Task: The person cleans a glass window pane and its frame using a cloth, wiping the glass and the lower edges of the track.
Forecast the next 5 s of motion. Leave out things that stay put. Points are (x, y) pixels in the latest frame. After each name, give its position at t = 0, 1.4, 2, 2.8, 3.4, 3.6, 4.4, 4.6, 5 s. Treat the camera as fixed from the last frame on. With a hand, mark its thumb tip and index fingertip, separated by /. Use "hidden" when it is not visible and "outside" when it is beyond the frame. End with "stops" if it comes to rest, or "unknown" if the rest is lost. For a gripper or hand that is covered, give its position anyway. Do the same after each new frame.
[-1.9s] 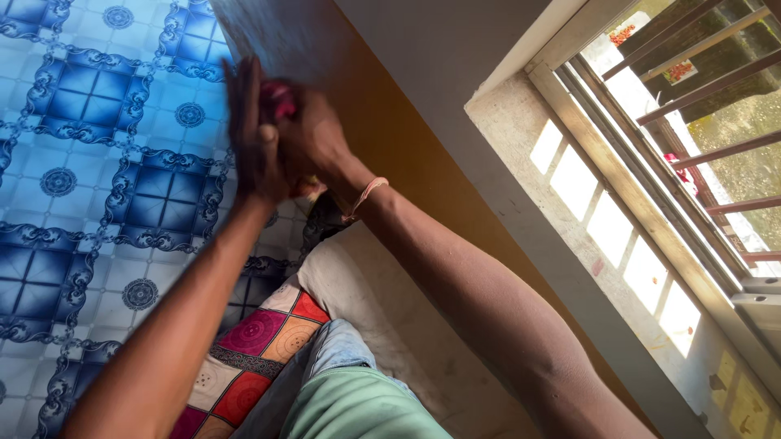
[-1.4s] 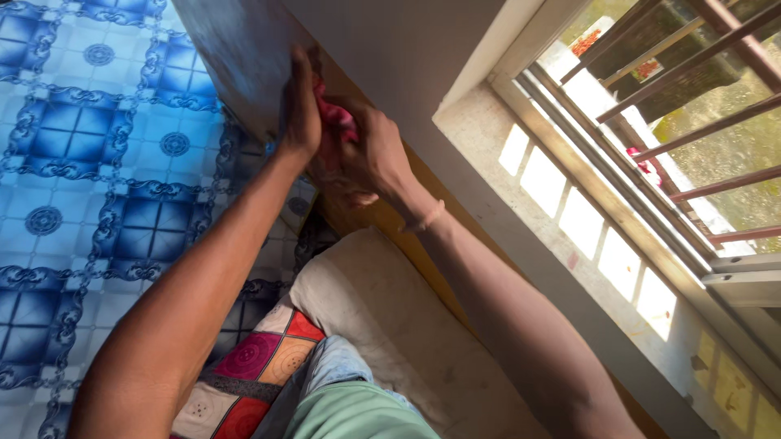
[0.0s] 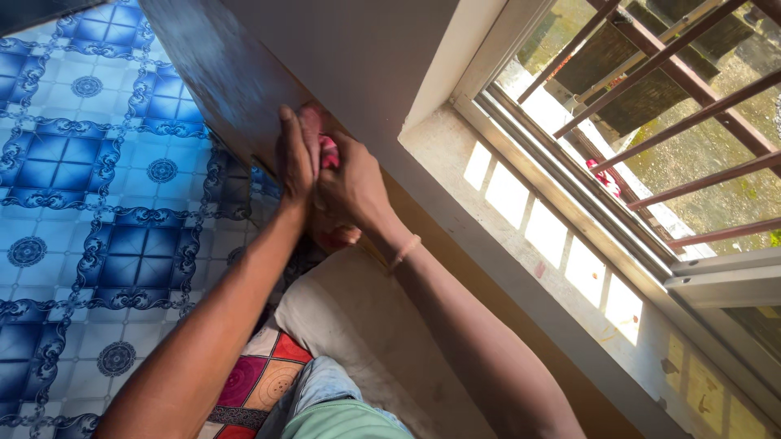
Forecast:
red patterned cloth: (327, 152) (526, 220) (606, 280) (440, 129) (345, 161) (296, 146) (286, 94) (285, 101) (370, 171)
left hand: (291, 113)/(314, 130) (379, 137)/(384, 148) (455, 159)/(454, 157) (387, 157)/(381, 147) (321, 153)/(337, 145) (244, 142)/(247, 142) (164, 116)/(202, 116) (188, 103)/(215, 99) (334, 118)/(345, 143)
right hand: (328, 165)/(324, 137) (535, 231)/(548, 226) (579, 304)/(609, 278) (426, 140)/(431, 110) (353, 184)/(353, 143) (317, 157)/(308, 143) (269, 141)/(265, 133) (284, 146)/(274, 136) (360, 190)/(357, 167)

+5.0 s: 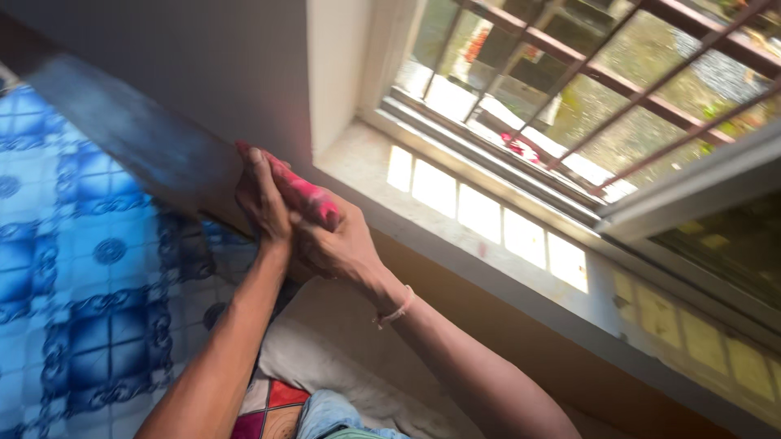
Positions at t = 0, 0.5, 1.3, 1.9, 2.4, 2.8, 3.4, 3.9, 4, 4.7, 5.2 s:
red patterned cloth: (301, 195) (739, 318) (498, 155) (447, 135) (432, 128) (472, 159) (434, 126) (436, 119) (446, 131) (511, 162) (528, 163)
left hand: (254, 153)/(275, 173) (582, 203)/(574, 197) (475, 174)/(466, 136) (423, 169)/(409, 133) (415, 171)/(405, 138) (415, 172)/(405, 127) (406, 175)/(399, 130) (404, 173)/(398, 130) (402, 174)/(398, 132) (408, 170)/(405, 129) (412, 167)/(409, 128)
right hand: (294, 215)/(289, 194) (714, 323)/(749, 310) (467, 174)/(479, 140) (433, 165)/(439, 129) (421, 156)/(422, 148) (463, 176)/(466, 146) (427, 152)/(426, 118) (417, 130)/(415, 105) (439, 139)/(434, 126) (502, 189)/(499, 156) (502, 172)/(497, 135)

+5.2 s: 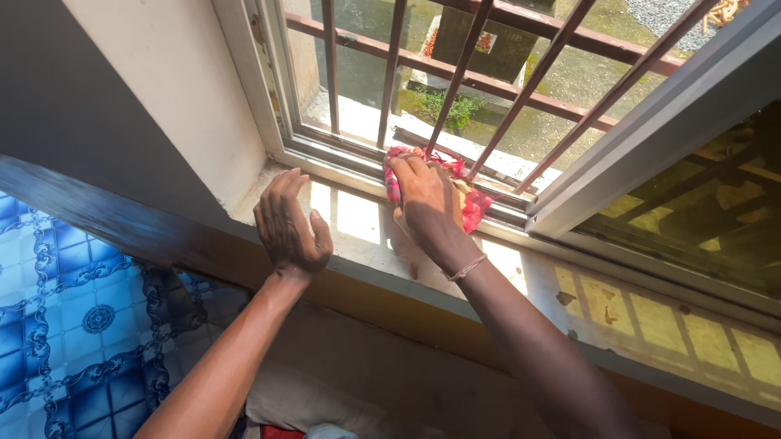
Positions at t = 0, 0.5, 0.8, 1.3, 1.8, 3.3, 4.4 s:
red patterned cloth: (430, 179) (462, 210) (401, 190) (370, 179) (387, 192) (263, 23) (291, 148)
left hand: (314, 210)/(300, 174) (314, 212)/(303, 176) (316, 214)/(320, 191) (324, 211)/(323, 195) (322, 215)/(321, 209) (315, 219)/(312, 213) (317, 221)/(313, 214)
right hand: (409, 193)/(391, 160) (432, 222)/(426, 195) (392, 203)/(388, 201) (358, 197)/(353, 182) (384, 200)/(376, 185) (254, 15)/outside (289, 153)/(280, 134)

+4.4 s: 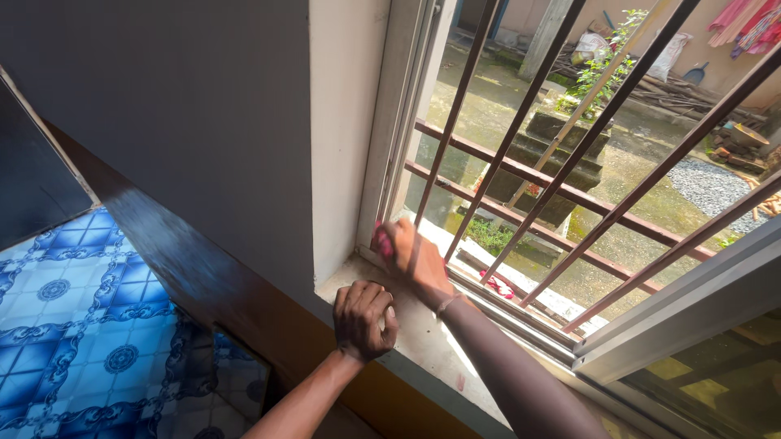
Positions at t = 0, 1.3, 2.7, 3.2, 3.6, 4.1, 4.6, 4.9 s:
red patterned cloth: (386, 241) (392, 134) (378, 38) outside outside outside outside outside
left hand: (392, 308)/(388, 301) (409, 213)/(370, 153) (412, 228)/(389, 169) (410, 228)/(389, 166) (413, 235)/(392, 177) (411, 235)/(392, 176) (419, 193)/(395, 136) (437, 159)/(400, 91)
right hand: (382, 245)/(381, 228) (386, 147)/(394, 119) (369, 73)/(353, 52) outside outside outside outside outside

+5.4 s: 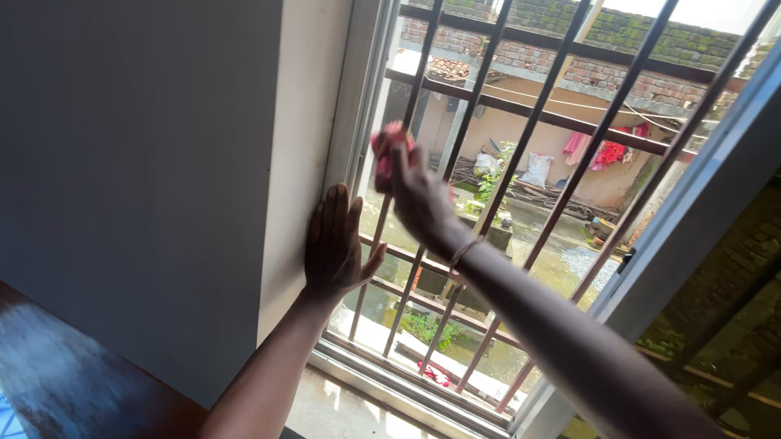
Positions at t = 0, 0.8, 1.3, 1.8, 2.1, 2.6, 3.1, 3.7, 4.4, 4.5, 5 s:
red patterned cloth: (393, 156) (440, 78) (423, 75) (424, 84) (433, 79) (456, 16) (447, 24) (452, 48) (486, 64) (471, 95) (490, 96)
right hand: (400, 176)/(394, 139) (429, 98)/(432, 59) (395, 85)/(399, 56) (401, 113)/(390, 74) (407, 110)/(386, 69) (420, 26)/outside (406, 42)/outside (406, 55)/(396, 31) (448, 73)/(457, 76) (439, 93)/(449, 98) (490, 108)/(496, 101)

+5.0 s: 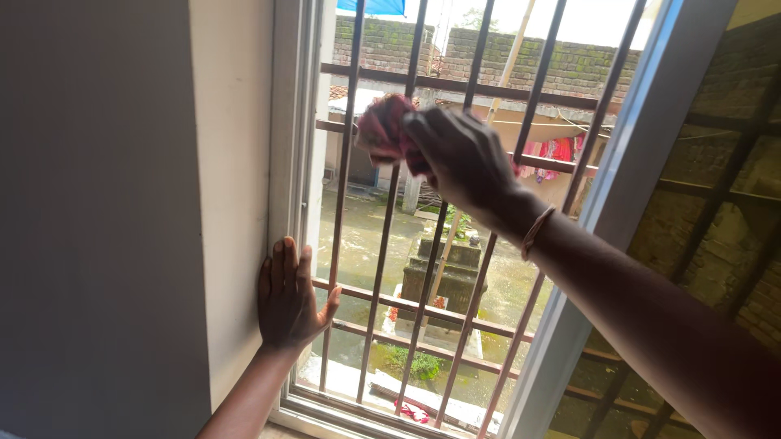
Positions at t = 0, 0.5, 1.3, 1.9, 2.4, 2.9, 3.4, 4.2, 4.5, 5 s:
red patterned cloth: (405, 134) (503, 123) (504, 225) (507, 265) (429, 308) (424, 343) (411, 341) (417, 334) (418, 322) (442, 313)
right hand: (408, 145)/(411, 137) (473, 132)/(481, 115) (460, 235)/(459, 221) (462, 277)/(462, 268) (411, 318)/(409, 292) (390, 359)/(397, 352) (381, 369)/(381, 354) (403, 360)/(407, 350) (408, 352)/(410, 341) (448, 337)/(449, 325)

